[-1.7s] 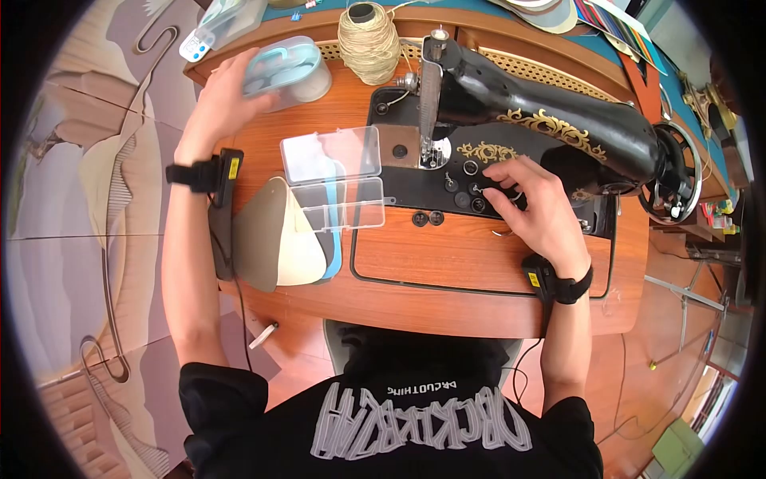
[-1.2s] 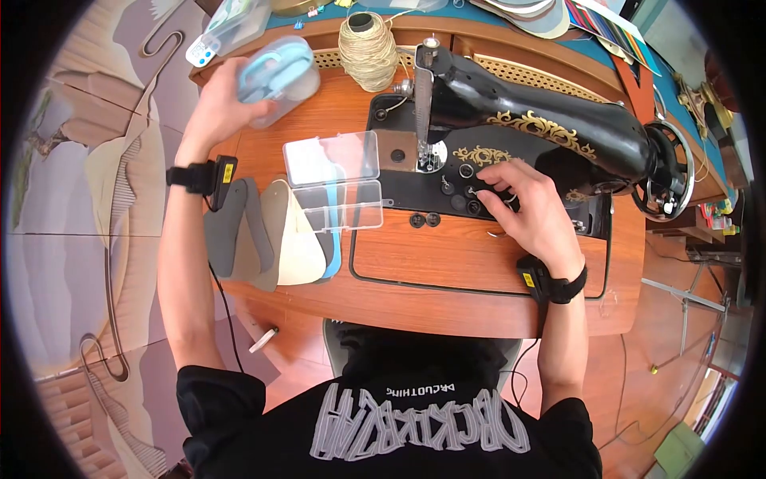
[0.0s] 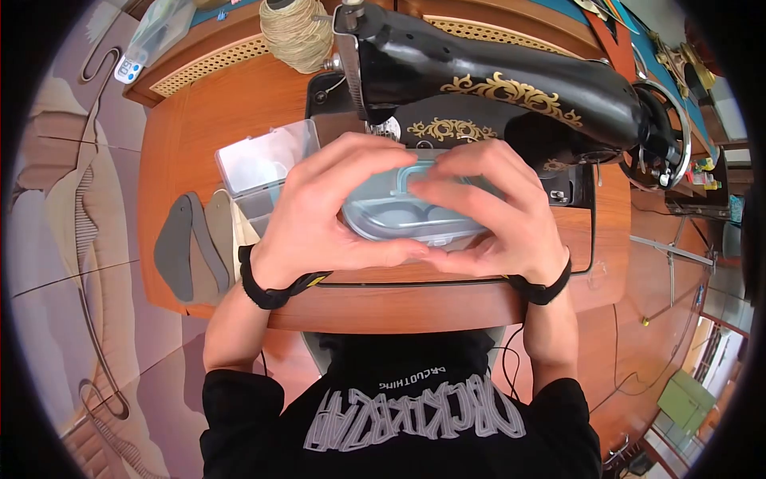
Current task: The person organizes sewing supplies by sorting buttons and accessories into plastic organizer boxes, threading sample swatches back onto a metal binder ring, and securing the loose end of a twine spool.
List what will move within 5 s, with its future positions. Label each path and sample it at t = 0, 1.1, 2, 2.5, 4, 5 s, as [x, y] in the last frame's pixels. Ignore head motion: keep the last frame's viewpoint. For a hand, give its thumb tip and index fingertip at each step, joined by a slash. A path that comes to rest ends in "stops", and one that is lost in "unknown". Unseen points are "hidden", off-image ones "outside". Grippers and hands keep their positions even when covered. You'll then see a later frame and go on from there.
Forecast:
clear oval plastic box with blue handle: [419, 201] [394, 209] [405, 199] [398, 191] [405, 211] [381, 201]
light blue divided tray: [416, 210] [391, 217] [405, 206] [398, 215] [403, 218] [381, 235]
small beige ribbon roll: hidden hidden hidden [432, 179] [431, 190] [422, 203]
pale pink ribbon roll: hidden [392, 188] [396, 182] [383, 186] [387, 198] [369, 217]
black cord loop: [393, 216] [369, 230] [375, 219] [373, 237] hidden [354, 260]
black cord loop: hidden hidden [438, 212] [436, 225] hidden [413, 247]
left hand: [411, 244]/[411, 159] [384, 253]/[393, 165] [383, 240]/[396, 163] [378, 219]/[367, 144] [373, 248]/[389, 166] [341, 167]/[344, 160]
right hand: [429, 243]/[427, 192] [407, 238]/[402, 199] [427, 246]/[417, 144] [431, 264]/[451, 95] [429, 238]/[432, 122] [427, 222]/[444, 199]

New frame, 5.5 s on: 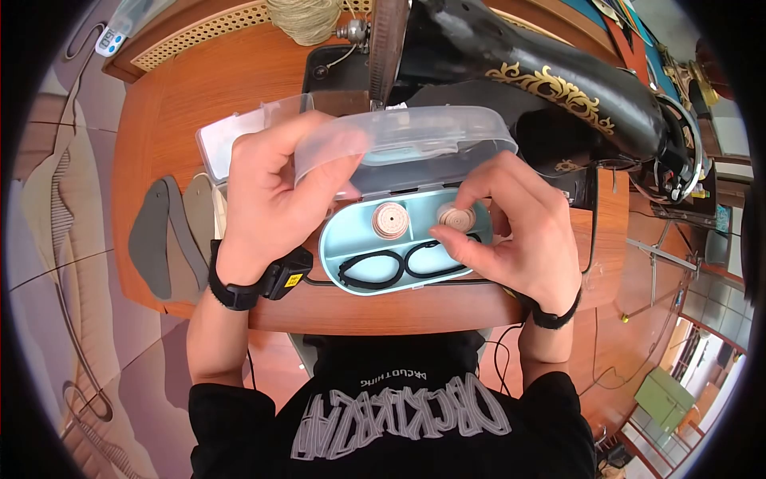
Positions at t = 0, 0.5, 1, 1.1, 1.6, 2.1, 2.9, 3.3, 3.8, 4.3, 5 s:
clear oval plastic box with blue handle: [407, 196] [405, 198] [404, 196] [404, 195] [404, 198] [404, 198] [402, 196] [406, 205] [409, 211] stops
light blue divided tray: [406, 241] [401, 240] [404, 239] [403, 240] [403, 242] [402, 241] [403, 241] [400, 253] [401, 258] stops
small beige ribbon roll: [455, 219] [469, 247] [530, 165] [517, 154] [491, 144] [485, 141] stops
pale pink ribbon roll: [390, 220] [389, 218] [388, 215] [387, 216] [386, 216] [385, 215] [385, 215] [394, 229] [396, 243] [373, 239] [365, 247]
black cord loop: [371, 269] [368, 267] [368, 267] [367, 267] [367, 269] [366, 268] [367, 266] [371, 280] [375, 284] [377, 285] [370, 285]
black cord loop: [440, 257] [434, 256] [441, 255] [440, 256] [440, 258] [439, 257] [438, 256] [427, 271] [430, 269] [431, 270] [426, 274]
left hand: [354, 153]/[358, 144] [360, 153]/[358, 146] [351, 151]/[355, 146] [348, 153]/[355, 146] [349, 153]/[354, 147] [352, 151]/[353, 143] [348, 149]/[353, 143] [356, 155]/[360, 149] [371, 162]/[371, 157] [379, 164]/[375, 157] [381, 161]/[375, 158]
right hand: [441, 228]/[466, 205] [455, 265]/[461, 236] [523, 185]/[542, 144] [510, 171]/[525, 144] [512, 145]/[516, 132] [528, 133]/[537, 125] [539, 137]/[536, 119] [418, 260]/[412, 222] [407, 263]/[412, 228] [406, 272]/[396, 235] [392, 273]/[386, 238]

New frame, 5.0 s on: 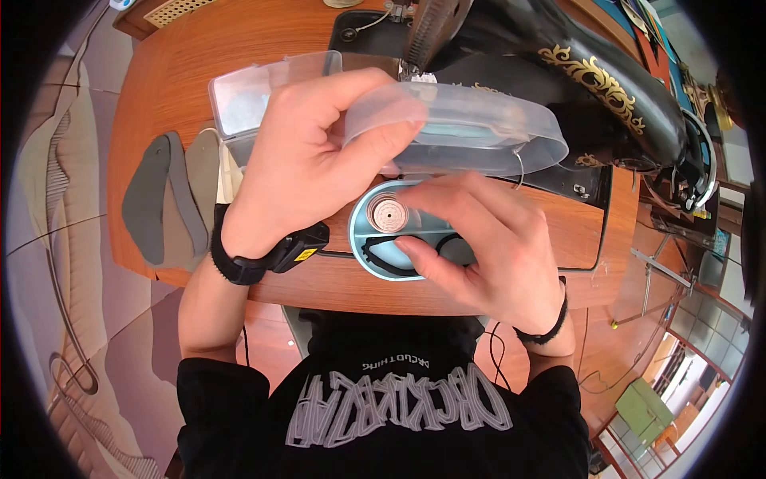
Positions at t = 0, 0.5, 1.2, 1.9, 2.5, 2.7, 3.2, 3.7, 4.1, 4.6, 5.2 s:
pale pink ribbon roll: [388, 214] [385, 226] [596, 202] [545, 144] [561, 119] [531, 87] [532, 94] stops
black cord loop: [391, 256] [390, 261] [399, 249] [400, 250] [397, 248] [398, 250] [397, 248] [398, 251] [399, 250] [469, 227] [522, 184]
black cord loop: [454, 249] [461, 250] [471, 251] [472, 252] [473, 252] [472, 252] [471, 251] [468, 252] [455, 245] [485, 265] [551, 215]
left hand: [418, 122]/[408, 120] [409, 125]/[401, 122] [413, 115]/[412, 117] [413, 117]/[409, 118] [416, 115]/[410, 119] [410, 117]/[409, 116] [407, 113]/[412, 112] [408, 115]/[410, 114] [414, 113]/[413, 105] stops
right hand: [412, 246]/[412, 207] [390, 246]/[386, 211] [608, 211]/[592, 198] [584, 191]/[570, 183] [614, 164]/[598, 141] [570, 182]/[569, 172] [561, 224]/[574, 210] [478, 245]/[476, 229] [459, 264]/[443, 260] [493, 263]/[493, 248] [590, 194]/[585, 181]

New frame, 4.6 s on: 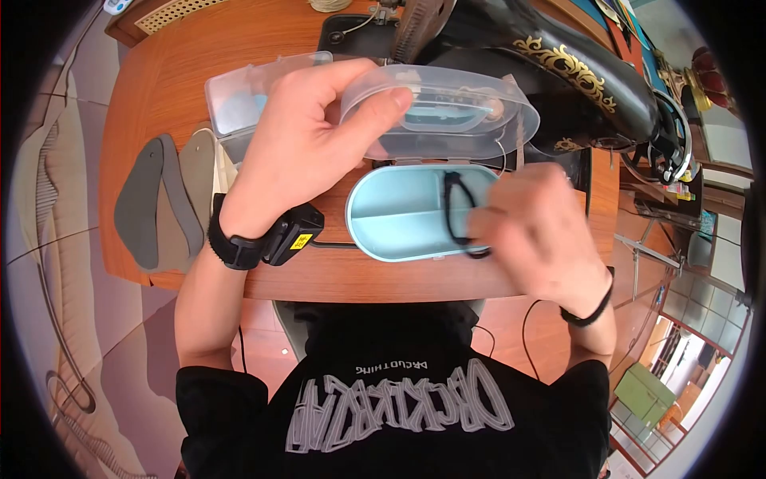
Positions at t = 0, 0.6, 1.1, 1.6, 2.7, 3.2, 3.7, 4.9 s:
clear oval plastic box with blue handle: [431, 162] [436, 163] [430, 156] [430, 154] [429, 159] [424, 156] [431, 157] [425, 181]
light blue divided tray: [425, 213] [427, 212] [423, 210] [424, 208] [522, 190] [521, 200] stops
black cord loop: [460, 210] [506, 167] [506, 167] hidden hidden hidden hidden hidden
black cord loop: [479, 241] [536, 191] [536, 191] hidden hidden hidden hidden hidden
round green and white needle case: hidden hidden hidden hidden [446, 199] [427, 198] [447, 212] [585, 157]
left hand: [405, 102]/[402, 99] [402, 98]/[394, 110] [392, 93]/[393, 101] [393, 91]/[395, 99] [401, 95]/[393, 105] [399, 99]/[395, 102] [400, 98]/[393, 107] [392, 95]/[385, 118]
right hand: [486, 239]/[485, 223] [571, 172]/[565, 160] [497, 178]/[530, 163] [462, 209]/[471, 192] [526, 220]/[536, 208] [460, 208]/[435, 189] [479, 212]/[470, 200] [600, 166]/[608, 148]

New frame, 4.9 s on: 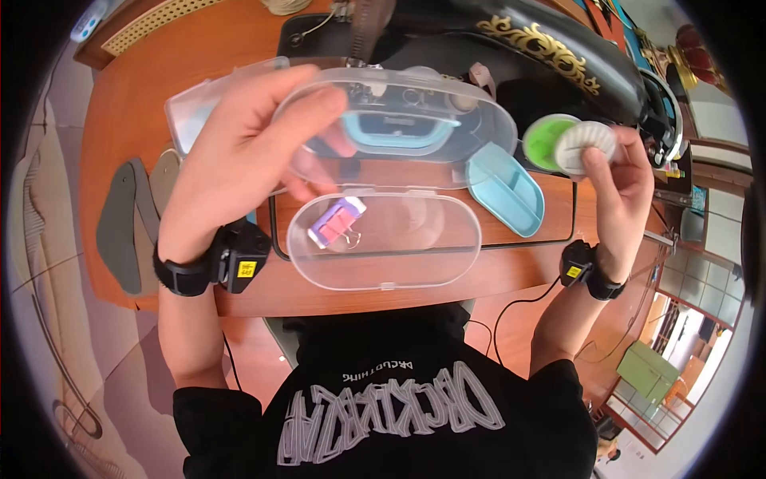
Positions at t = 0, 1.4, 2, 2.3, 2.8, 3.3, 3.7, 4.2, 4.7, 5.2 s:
clear oval plastic box with blue handle: [390, 187] [355, 186] [386, 182] [385, 179] [388, 173] [386, 180] [319, 189] [276, 190] [304, 221] [244, 241]
round green and white needle case: [569, 145] [420, 187] stops
purple card with pink binder clips: [336, 223] [303, 223] [335, 227] [331, 225] [338, 229] [525, 193] [455, 161] [436, 181] stops
left hand: [345, 97]/[343, 122] [288, 82]/[311, 87] [334, 95]/[342, 116] [334, 90]/[341, 107] [332, 88]/[339, 108] [335, 94]/[339, 111] [219, 99]/[246, 108] [161, 186]/[185, 168] [209, 244]/[216, 201] [157, 247]/[175, 237]
right hand: [586, 153]/[594, 132] [483, 157]/[487, 156] [391, 249]/[376, 235] [380, 249]/[377, 240] [390, 237]/[383, 232] [552, 196]/[559, 187] [487, 166]/[496, 156] [441, 204]/[448, 169] [420, 272]/[404, 184] [418, 297]/[402, 182]

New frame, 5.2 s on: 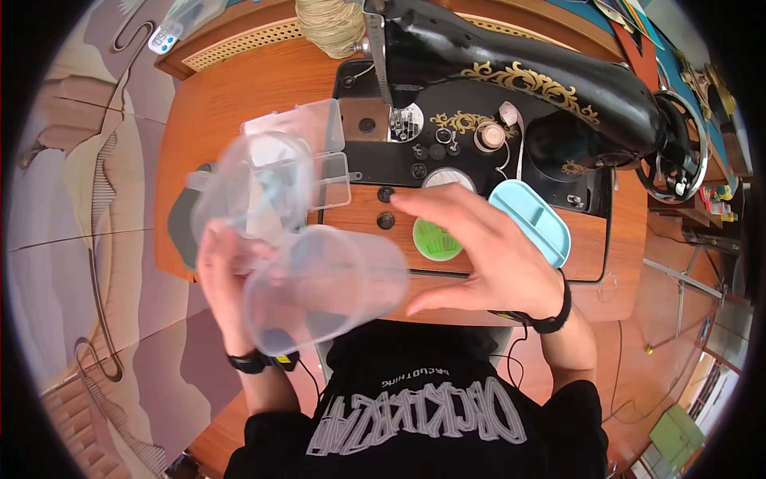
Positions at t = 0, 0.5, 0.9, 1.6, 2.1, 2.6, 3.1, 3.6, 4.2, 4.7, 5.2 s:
clear oval plastic box with blue handle: [293, 242] [186, 90] [246, 73] [254, 80] [249, 78] [244, 74] [254, 72] stops
beige twine spool: [332, 24] [332, 24] [332, 24] [332, 24] [332, 24] [332, 24] [331, 14] [194, 73] [386, 222] [368, 276] [365, 249]
left hand: [222, 230]/[237, 226] [137, 99]/[149, 98] [212, 45]/[221, 51] [214, 81]/[213, 78] [211, 86]/[216, 82] [239, 50]/[221, 34] [351, 23]/outside [186, 98]/[166, 54] [340, 205]/[392, 159] [310, 251]/[371, 222] [297, 236]/[355, 200]
right hand: [414, 303]/[397, 204] [617, 467]/[639, 450] unknown

